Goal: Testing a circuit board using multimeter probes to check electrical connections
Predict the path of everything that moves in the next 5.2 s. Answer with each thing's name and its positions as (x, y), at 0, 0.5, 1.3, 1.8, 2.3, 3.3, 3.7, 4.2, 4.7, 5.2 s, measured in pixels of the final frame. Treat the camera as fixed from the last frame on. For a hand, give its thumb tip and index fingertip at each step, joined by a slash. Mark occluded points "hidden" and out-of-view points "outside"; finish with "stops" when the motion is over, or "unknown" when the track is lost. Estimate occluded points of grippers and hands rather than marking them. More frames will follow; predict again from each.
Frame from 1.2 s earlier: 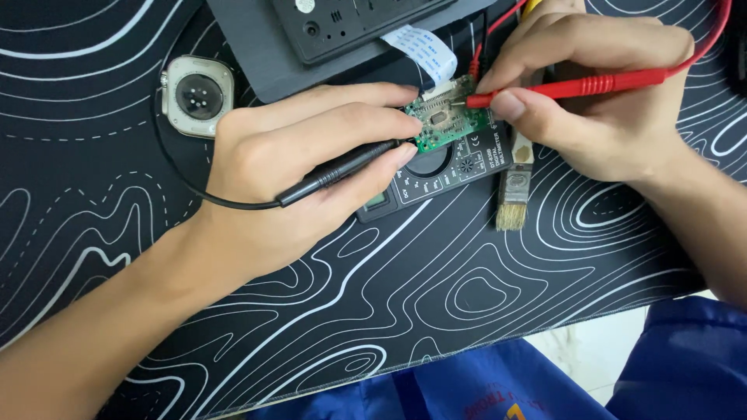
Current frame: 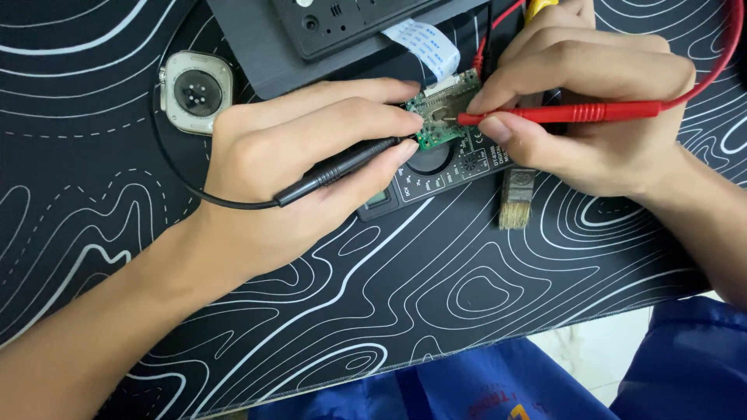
red multimeter probe: (560, 114) (578, 10) (563, 21) (567, 58) (561, 71) (572, 67) (570, 72) (569, 75) (555, 82) (537, 93)
right hand: (475, 122)/(484, 111) outside/(569, 22) (596, 19)/(565, 41) (512, 74)/(505, 58) (513, 99)/(488, 63) (525, 97)/(500, 60) (529, 102)/(502, 68) (526, 101)/(500, 73) (505, 114)/(482, 71) (483, 125)/(465, 79)

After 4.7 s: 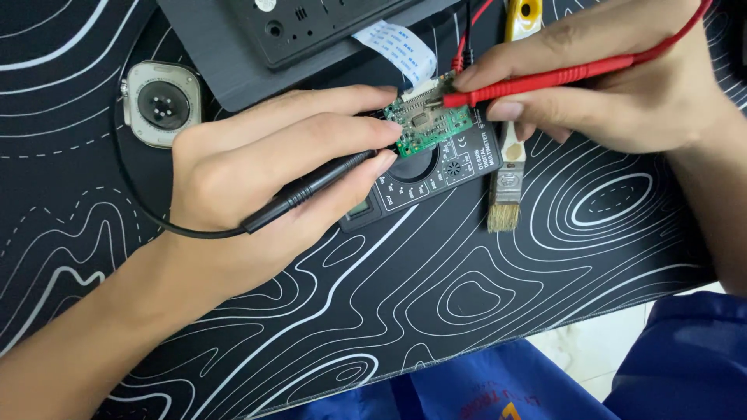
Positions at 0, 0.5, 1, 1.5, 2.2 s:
red multimeter probe: (540, 81) (522, 94) (529, 84) (540, 75) (542, 80)
right hand: (490, 115)/(465, 70) (468, 127)/(447, 80) (476, 114)/(450, 74) (487, 108)/(465, 65) (483, 104)/(461, 67)

